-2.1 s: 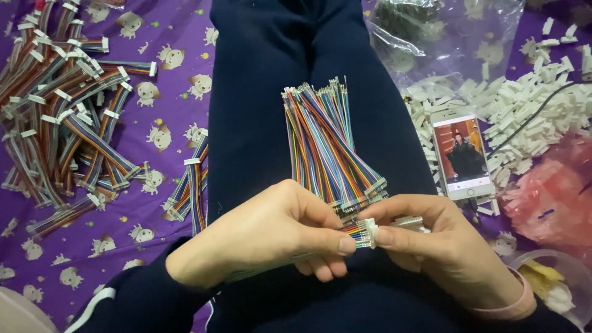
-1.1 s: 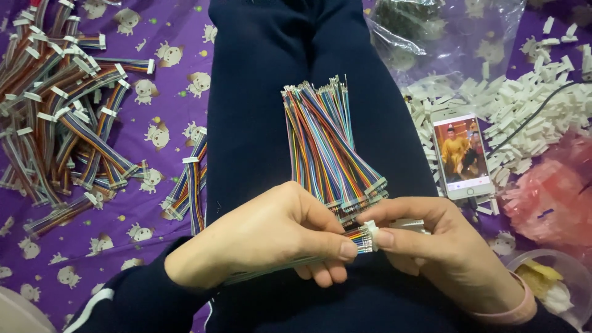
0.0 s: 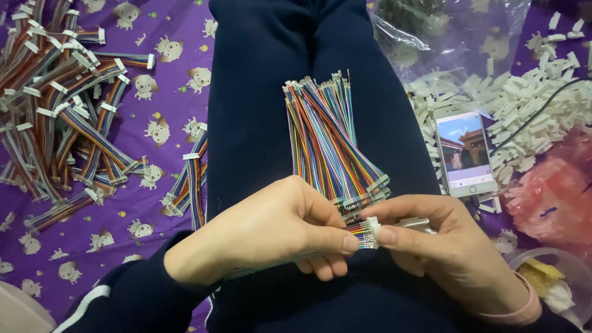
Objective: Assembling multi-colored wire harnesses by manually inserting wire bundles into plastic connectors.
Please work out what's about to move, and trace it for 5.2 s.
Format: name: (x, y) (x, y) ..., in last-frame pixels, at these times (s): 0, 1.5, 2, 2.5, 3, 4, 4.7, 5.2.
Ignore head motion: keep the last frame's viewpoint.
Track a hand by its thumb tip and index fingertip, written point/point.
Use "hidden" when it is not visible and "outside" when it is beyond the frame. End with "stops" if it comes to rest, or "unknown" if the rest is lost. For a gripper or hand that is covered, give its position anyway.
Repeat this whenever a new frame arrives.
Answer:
rainbow wire bundle: (353, 236) (348, 229) (351, 222) (350, 222) (341, 233) (324, 247) (341, 231) (339, 229)
white plastic connector: (374, 230) (366, 224) (369, 217) (367, 220) (367, 222) (366, 226) (369, 223) (368, 222)
left hand: (353, 246)/(345, 263) (357, 239)/(349, 253) (356, 233)/(350, 253) (354, 229)/(352, 243) (345, 223)/(342, 231) (338, 232)/(329, 242) (342, 230)/(334, 245) (344, 227)/(336, 235)
right hand: (385, 236)/(366, 219) (374, 230)/(365, 220) (379, 221)/(366, 206) (378, 225)/(366, 211) (376, 223)/(362, 212) (373, 229)/(361, 217) (379, 225)/(363, 214) (377, 226)/(365, 216)

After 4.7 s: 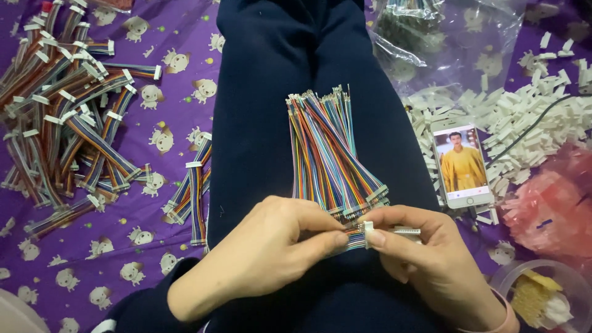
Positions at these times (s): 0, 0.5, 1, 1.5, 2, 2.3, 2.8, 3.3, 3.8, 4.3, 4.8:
rainbow wire bundle: (340, 242) (338, 241) (299, 234) (287, 233) (287, 234) (288, 235) (289, 235) (292, 236) (329, 252) (291, 201) (234, 185)
white plastic connector: (368, 234) (366, 233) (363, 235) (360, 235) (361, 232) (361, 231) (362, 227) (361, 233) (358, 243) (306, 193) (250, 160)
handful of white plastic connectors: (407, 233) (404, 233) (400, 235) (398, 235) (399, 234) (397, 236) (398, 232) (399, 234) (396, 237) (414, 229) (427, 197)
left hand: (342, 242)/(333, 257) (344, 240)/(336, 247) (341, 234)/(336, 239) (343, 237)/(334, 244) (343, 237)/(330, 246) (345, 234)/(335, 245) (344, 238)/(332, 247) (344, 229)/(333, 244) (336, 234)/(326, 251) (280, 198)/(290, 200) (209, 144)/(209, 137)
right hand: (377, 237)/(362, 225) (376, 237)/(364, 227) (372, 240)/(364, 231) (368, 241)/(359, 232) (369, 236)/(359, 230) (368, 237)/(360, 228) (370, 232)/(358, 218) (372, 236)/(359, 225) (368, 246)/(355, 239) (374, 223)/(360, 230) (391, 198)/(387, 196)

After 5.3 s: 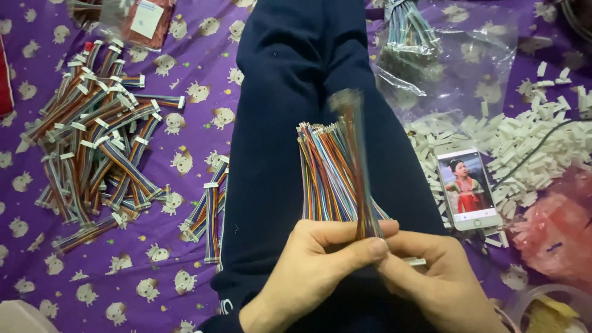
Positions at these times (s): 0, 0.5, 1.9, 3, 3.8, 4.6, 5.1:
rainbow wire bundle: (359, 176) (336, 183) (321, 285) (316, 270) (348, 248) (363, 253) (370, 265)
white plastic connector: hidden hidden hidden hidden (394, 224) (393, 247) (371, 244)
handful of white plastic connectors: (413, 262) (409, 269) (421, 236) (409, 231) (397, 253) (400, 254) (404, 256)
left hand: (380, 246)/(396, 235) (363, 230)/(382, 233) (371, 253)/(374, 267) (355, 240)/(368, 243) (356, 251)/(366, 260) (364, 260)/(375, 269) (369, 272)/(380, 278)
right hand: (380, 259)/(368, 266) (375, 269)/(362, 264) (380, 226)/(362, 236) (374, 215)/(363, 227) (389, 228)/(362, 196) (372, 244)/(355, 241) (380, 255)/(353, 230)

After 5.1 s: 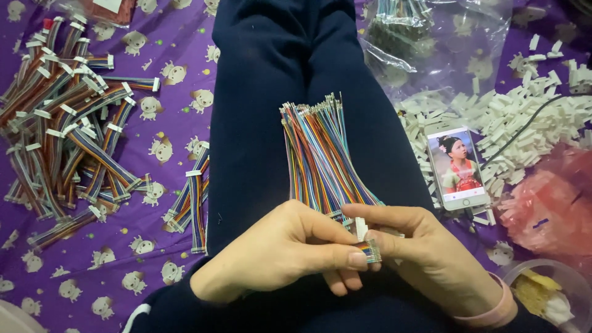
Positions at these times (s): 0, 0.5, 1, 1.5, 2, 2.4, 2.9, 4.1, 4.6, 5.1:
rainbow wire bundle: (356, 253) (307, 267) (341, 246) (342, 245) (341, 242) (341, 239) (344, 235) (340, 235) stops
white plastic connector: (361, 228) (364, 238) (363, 238) (362, 243) (359, 241) (354, 239) (362, 230) (364, 230) (363, 229) (356, 233)
left hand: (358, 258)/(369, 263) (350, 254)/(350, 268) (347, 253)/(345, 268) (347, 256)/(344, 268) (345, 255)/(338, 269) (349, 247)/(337, 265) (345, 246)/(349, 263) (345, 229)/(340, 247) (346, 233)/(342, 256) (344, 237)/(336, 259)
right hand: (370, 239)/(342, 214) (376, 246)/(356, 231) (374, 241)/(353, 227) (374, 247)/(356, 231) (369, 245)/(354, 230) (358, 250)/(347, 236) (368, 238)/(355, 225) (373, 239)/(359, 227) (369, 236)/(355, 226) (362, 242)/(349, 231)

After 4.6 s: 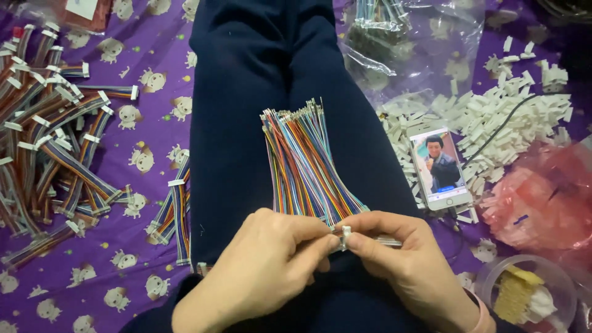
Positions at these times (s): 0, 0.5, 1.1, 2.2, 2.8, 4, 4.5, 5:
rainbow wire bundle: (326, 242) (322, 243) (313, 250) (279, 254) (171, 189) (177, 180) stops
white plastic connector: (346, 238) (339, 242) (335, 246) (340, 239) (175, 167) (182, 141) stops
rainbow wire bundle: hidden hidden hidden (318, 174) (320, 184) (338, 165) (328, 158) (277, 218)
handful of white plastic connectors: (388, 241) (383, 249) (382, 249) (387, 245) hidden (401, 250) (391, 245) hidden
left hand: (329, 244)/(326, 266) (327, 248)/(319, 270) (326, 253)/(323, 273) (323, 239)/(315, 264) (177, 202)/(169, 182) (358, 229)/(378, 224) (354, 210)/(368, 216) (297, 159)/(317, 166)
right hand: (353, 243)/(340, 233) (346, 249)/(334, 238) (347, 250)/(335, 240) (358, 246)/(342, 229) (360, 211)/(354, 210) (365, 245)/(349, 245) (353, 244)/(353, 251) (350, 245)/(329, 240)

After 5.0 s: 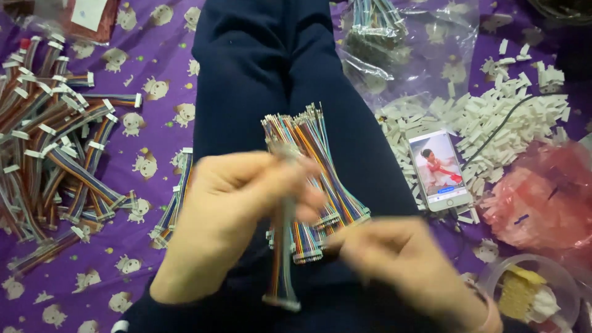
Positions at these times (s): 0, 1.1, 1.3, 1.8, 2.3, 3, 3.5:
rainbow wire bundle: (281, 227) (312, 272) (314, 272) (314, 273) (316, 274) (331, 238) (338, 233)
left hand: (299, 169)/(318, 176) (357, 242)/(362, 248) (358, 242)/(366, 250) (354, 241)/(361, 251) (357, 238)/(368, 247) (360, 226)/(370, 233) (357, 231)/(362, 248)
right hand: (352, 252)/(332, 247) (366, 223)/(344, 226) (360, 221)/(342, 220) (360, 228)/(346, 224) (354, 226)/(345, 223) (375, 206)/(355, 201) (377, 203)/(348, 201)

